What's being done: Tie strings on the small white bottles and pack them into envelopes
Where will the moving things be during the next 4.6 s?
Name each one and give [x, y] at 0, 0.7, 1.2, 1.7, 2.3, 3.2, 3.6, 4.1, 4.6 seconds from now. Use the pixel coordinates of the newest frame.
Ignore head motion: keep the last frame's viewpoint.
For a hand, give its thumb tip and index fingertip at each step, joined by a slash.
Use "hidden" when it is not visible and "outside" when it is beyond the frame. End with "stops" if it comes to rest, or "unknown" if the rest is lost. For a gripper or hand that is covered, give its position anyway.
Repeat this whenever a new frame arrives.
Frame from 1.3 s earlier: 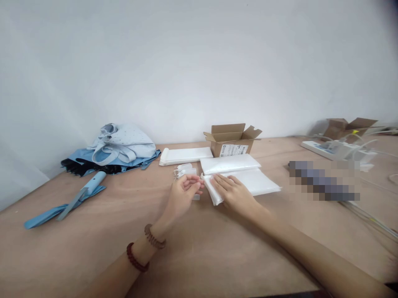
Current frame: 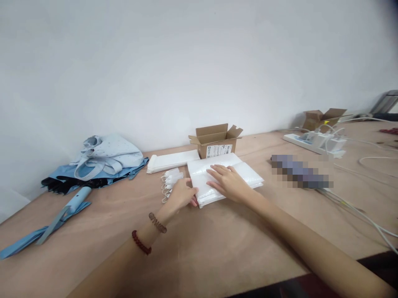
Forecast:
white bubble envelope: [174, 160] [174, 160] [176, 158] [176, 157] [174, 164] [209, 182] [216, 191] [217, 190] [220, 181]
left hand: [199, 189]/[197, 182] [162, 166]/[167, 164] [160, 166]/[162, 166] [161, 166]/[161, 168] [150, 173]/[150, 172] [175, 181]/[178, 177] [185, 191]/[188, 185] [187, 193]/[189, 198] [165, 179]/[168, 183]
right hand: [209, 182]/[208, 171] [210, 183]/[208, 173] [210, 183]/[208, 173] [209, 183]/[209, 174] [206, 185]/[202, 174] [208, 190]/[191, 180] [202, 208]/[192, 178] [204, 207]/[196, 176] [208, 187]/[203, 172]

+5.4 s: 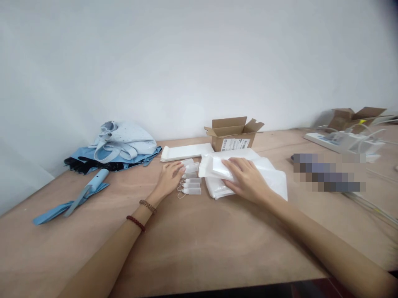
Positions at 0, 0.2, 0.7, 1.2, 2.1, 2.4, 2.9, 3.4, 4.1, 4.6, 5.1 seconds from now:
white bubble envelope: [241, 174] [241, 173] [242, 174] [242, 177] [241, 175] [241, 175] [241, 176] [240, 180] [237, 181] [232, 176] [235, 173]
left hand: [184, 169]/[185, 166] [185, 169]/[185, 166] [184, 163]/[185, 156] [203, 177]/[204, 167] [177, 172]/[180, 169] [178, 173]/[181, 171] [173, 163]/[174, 164] [198, 176]/[200, 177] [204, 177]/[201, 172] [185, 166]/[185, 168] [176, 167]/[179, 167]
right hand: [226, 178]/[223, 163] [226, 179]/[222, 162] [225, 179]/[223, 163] [224, 180]/[221, 164] [224, 180]/[221, 165] [224, 181]/[221, 166] [223, 181]/[221, 165] [221, 184]/[216, 169] [219, 189]/[211, 174] [224, 183]/[217, 166] [228, 179]/[220, 163]

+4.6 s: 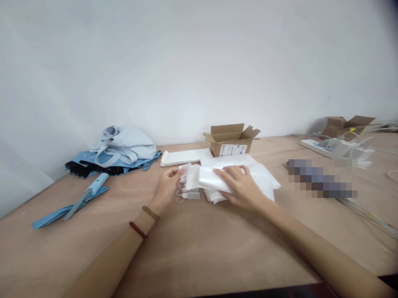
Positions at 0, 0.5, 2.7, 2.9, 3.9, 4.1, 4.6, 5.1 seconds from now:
white bubble envelope: [230, 181] [232, 179] [226, 184] [229, 183] [237, 180] [237, 180] [245, 171] [230, 157]
left hand: [184, 172]/[184, 174] [176, 173]/[178, 173] [201, 184]/[203, 184] [203, 185]/[205, 181] [197, 188]/[200, 173] [195, 188]/[202, 171] [209, 173]/[214, 171] [213, 158]/[206, 162]
right hand: [222, 189]/[215, 172] [226, 185]/[219, 169] [220, 190]/[211, 179] [224, 187]/[212, 177] [224, 187]/[213, 178] [224, 185]/[214, 180] [232, 174]/[223, 164] [236, 169]/[230, 163]

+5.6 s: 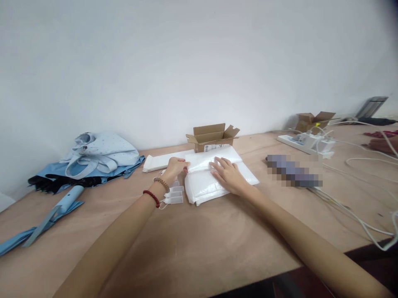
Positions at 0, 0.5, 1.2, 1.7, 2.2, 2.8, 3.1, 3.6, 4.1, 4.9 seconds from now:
white bubble envelope: [169, 160] [169, 160] [169, 160] [169, 160] [170, 158] [170, 158] [168, 155] [164, 156] [179, 162] [201, 174]
left hand: [192, 163]/[188, 161] [193, 160]/[193, 152] [205, 164]/[207, 156] [178, 154]/[182, 152] [162, 165]/[164, 165] [161, 163]/[163, 165] [158, 158]/[159, 158] [147, 161]/[150, 162] [162, 177]/[165, 173] [174, 190]/[173, 178]
right hand: [213, 172]/[210, 164] [212, 172]/[210, 164] [212, 172]/[210, 164] [212, 173]/[210, 166] [212, 173]/[210, 166] [211, 173]/[209, 167] [211, 174]/[210, 167] [210, 174]/[209, 167] [207, 176]/[211, 160] [213, 181]/[201, 171]

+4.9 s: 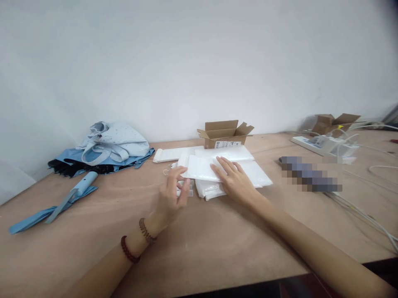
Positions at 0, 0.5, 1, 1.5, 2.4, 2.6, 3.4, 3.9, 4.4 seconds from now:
white bubble envelope: [215, 169] [214, 176] [225, 185] [222, 182] [229, 178] [230, 178] [228, 181] stops
left hand: [187, 183]/[187, 170] [185, 175]/[188, 171] [197, 186]/[200, 178] [192, 182]/[193, 181] [163, 168]/[163, 171] [164, 166]/[164, 167] [174, 186]/[173, 187] [173, 186]/[173, 187] [170, 171]/[169, 171]
right hand: [225, 177]/[212, 166] [222, 183]/[206, 170] [209, 204]/[203, 171] [210, 194]/[202, 176] [214, 184]/[212, 169] [214, 185]/[212, 169] [212, 186]/[210, 172] stops

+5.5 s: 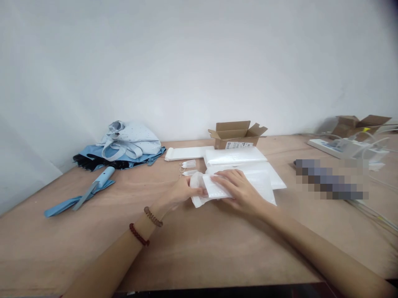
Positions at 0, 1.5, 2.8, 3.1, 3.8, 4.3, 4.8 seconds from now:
white bubble envelope: [234, 186] [237, 180] [246, 158] [247, 174] [246, 178] [248, 176] [248, 175]
left hand: [208, 192]/[208, 185] [209, 180]/[207, 190] [215, 170]/[215, 175] [220, 178]/[217, 183] [221, 173]/[216, 184] [224, 173]/[220, 179] [225, 178]/[224, 175]
right hand: [222, 193]/[211, 178] [227, 183]/[214, 173] [229, 175]/[228, 159] [228, 174]/[225, 161] [229, 173]/[224, 165] [228, 173]/[224, 164] [225, 175]/[222, 165]

